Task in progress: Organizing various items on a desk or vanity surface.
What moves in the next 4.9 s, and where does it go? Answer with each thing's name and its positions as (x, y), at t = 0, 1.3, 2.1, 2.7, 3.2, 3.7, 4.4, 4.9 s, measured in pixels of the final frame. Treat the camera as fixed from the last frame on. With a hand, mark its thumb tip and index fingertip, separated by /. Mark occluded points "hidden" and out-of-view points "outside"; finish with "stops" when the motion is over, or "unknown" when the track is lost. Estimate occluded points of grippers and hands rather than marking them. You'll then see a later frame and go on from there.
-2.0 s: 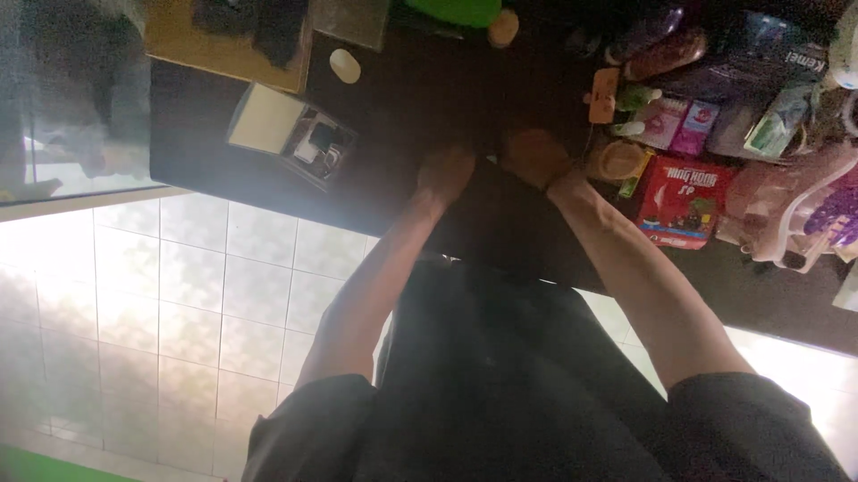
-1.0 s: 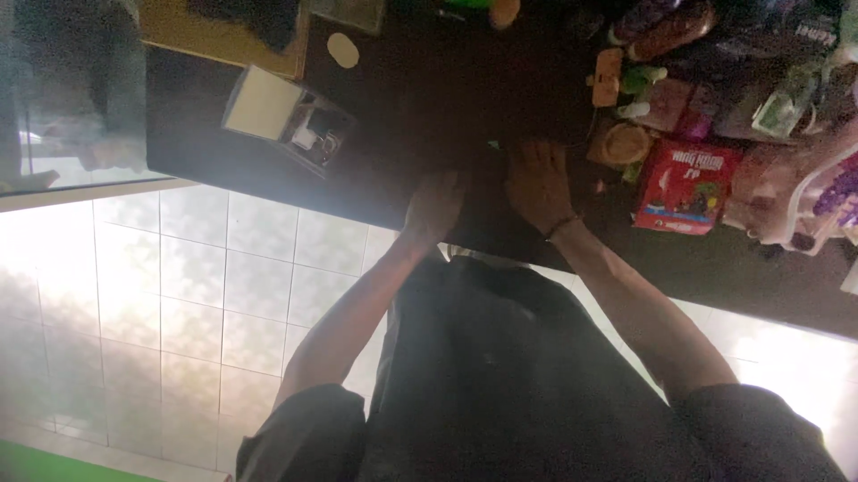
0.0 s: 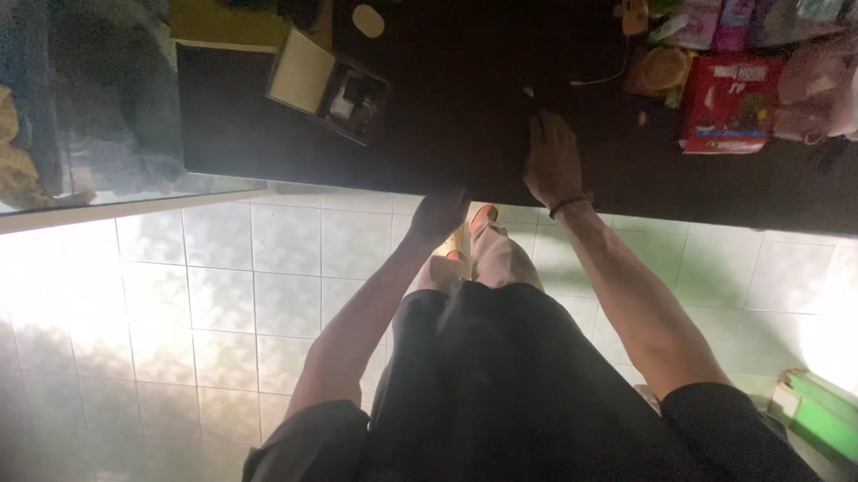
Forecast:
left hand: (467, 194)/(461, 199) (478, 201)/(472, 201) (483, 203)/(480, 202) (481, 197)/(477, 197) (470, 196)/(469, 198) (391, 172)/(387, 172) (315, 110)/(305, 109) (332, 98)/(338, 99)
right hand: (530, 151)/(536, 115) (531, 173)/(539, 128) (523, 189)/(526, 180) (516, 187)/(517, 176) (511, 190)/(512, 180) (442, 153)/(444, 147) (347, 68)/(351, 60) (388, 85)/(397, 96)

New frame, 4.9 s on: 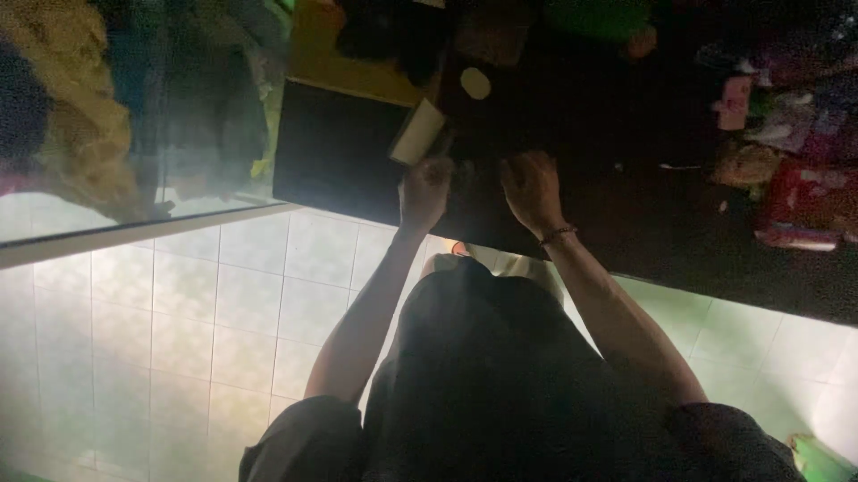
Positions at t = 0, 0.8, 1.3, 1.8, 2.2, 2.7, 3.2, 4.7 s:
left hand: (447, 167)/(448, 166) (567, 160)/(572, 142) (580, 150)/(575, 147) (577, 157)/(578, 142) (580, 150)/(579, 141) (571, 154)/(571, 149) (569, 152)/(563, 151) (408, 144)/(387, 130)
right hand: (504, 165)/(508, 174) (622, 167)/(623, 139) (611, 173)/(615, 147) (622, 178)/(619, 146) (615, 178)/(608, 152) (615, 179)/(608, 151) (610, 161)/(607, 138) (554, 163)/(546, 163)

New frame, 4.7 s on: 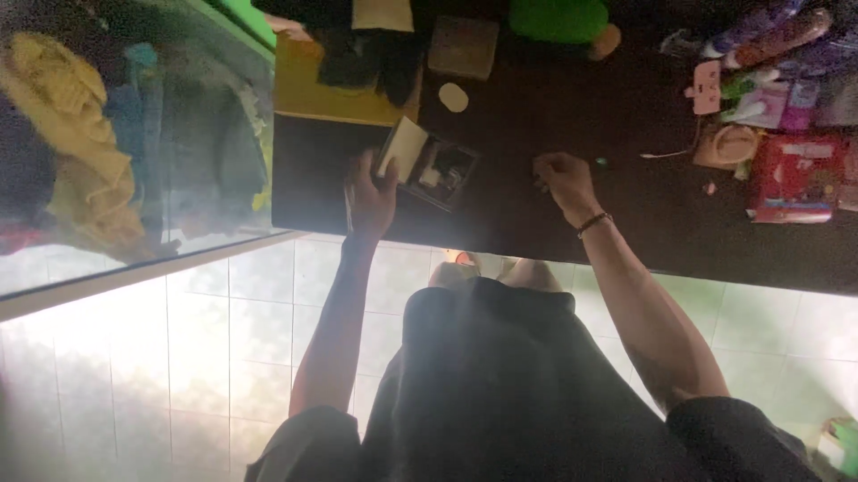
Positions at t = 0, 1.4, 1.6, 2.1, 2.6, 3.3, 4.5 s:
small clear plastic box with cream lid: (426, 163) (459, 148) (471, 87) (492, 44) stops
left hand: (394, 163)/(374, 152) (465, 192)/(437, 137) (465, 133)/(447, 65) (469, 99)/(479, 17) (533, 186)/(526, 167) (536, 188)/(531, 190) (506, 255)/(529, 257)
right hand: (540, 164)/(533, 165) (500, 153)/(500, 154) (505, 129)/(510, 116) (610, 184)/(614, 178) (617, 213)/(622, 199) (648, 186)/(673, 159) (596, 139)/(626, 106)

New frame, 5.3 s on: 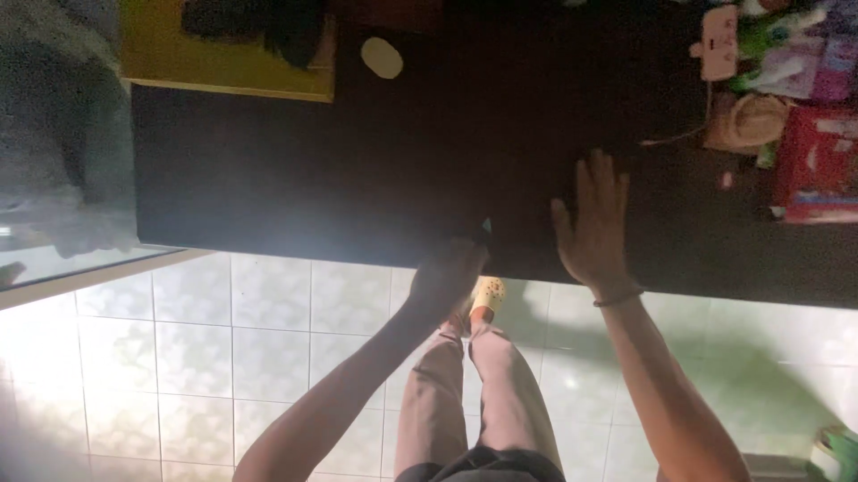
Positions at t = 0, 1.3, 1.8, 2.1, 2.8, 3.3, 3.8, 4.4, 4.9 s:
left hand: (482, 266)/(477, 262) (238, 204)/(246, 177) (161, 194)/(167, 164) (139, 174)/(157, 148) (127, 172)/(137, 147) (129, 173)/(144, 155) (117, 177)/(153, 152) (176, 181)/(176, 177) (153, 245)/(165, 258)
right hand: (558, 202)/(583, 163) (401, 151)/(429, 113) (334, 151)/(352, 116) (244, 178)/(258, 135) (133, 176)/(140, 138) (64, 171)/(47, 131) (190, 209)/(189, 165) (174, 205)/(174, 158) (264, 262)/(279, 240)

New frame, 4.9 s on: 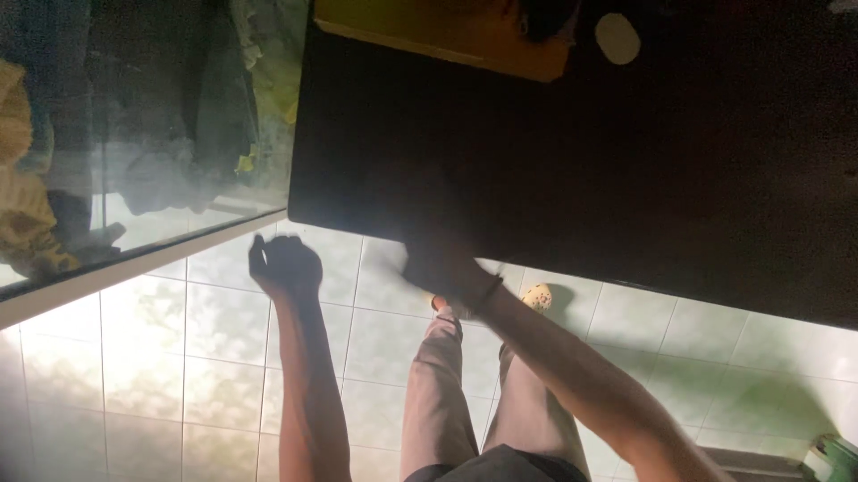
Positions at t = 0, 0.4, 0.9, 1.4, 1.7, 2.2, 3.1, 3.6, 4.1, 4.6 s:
left hand: (253, 235)/(268, 252) (325, 263)/(335, 286) (463, 247)/(473, 256) (618, 238)/(640, 255) (618, 242)/(627, 278) (596, 223)/(596, 258) outside outside outside outside
right hand: (390, 267)/(405, 243) (612, 177)/(673, 143) (729, 212)/(795, 184) outside (666, 337)/(656, 296) (640, 317)/(660, 279) outside outside outside outside

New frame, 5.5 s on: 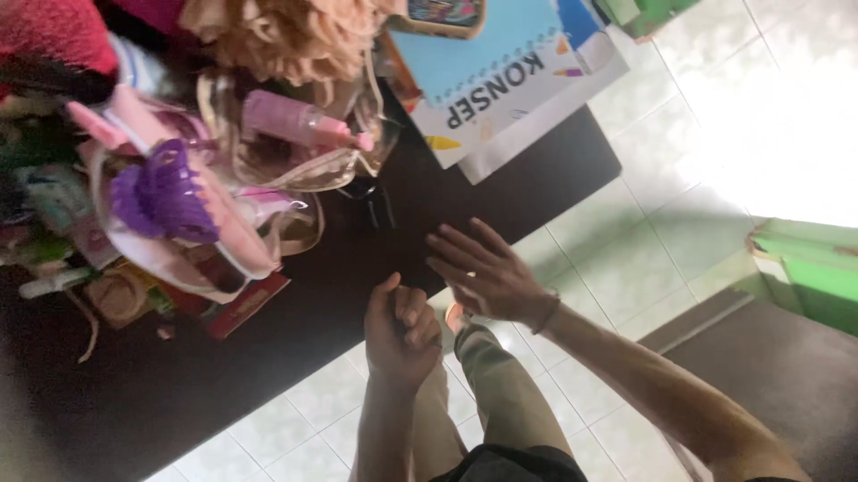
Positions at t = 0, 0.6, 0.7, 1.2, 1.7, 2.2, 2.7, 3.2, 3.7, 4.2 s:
black key fob with blue carabiner: (371, 198) (371, 198) (370, 203) (370, 195) (351, 228) stops
left hand: (392, 279)/(393, 316) (386, 299)/(385, 333) (384, 302)/(385, 339) (359, 286)/(361, 321) (324, 326)/(329, 358) (194, 366)/(204, 374) (173, 390)/(187, 388) (238, 365)/(251, 366) (395, 327)/(410, 305) (514, 212)/(517, 192)
right hand: (456, 272)/(446, 242) (420, 257)/(411, 232) (409, 283)/(395, 266) (396, 257)/(386, 204) (392, 279)/(402, 234) (291, 379)/(278, 361) (224, 420)/(225, 411) (249, 418)/(239, 414) (417, 318)/(416, 313) (535, 212)/(536, 196)

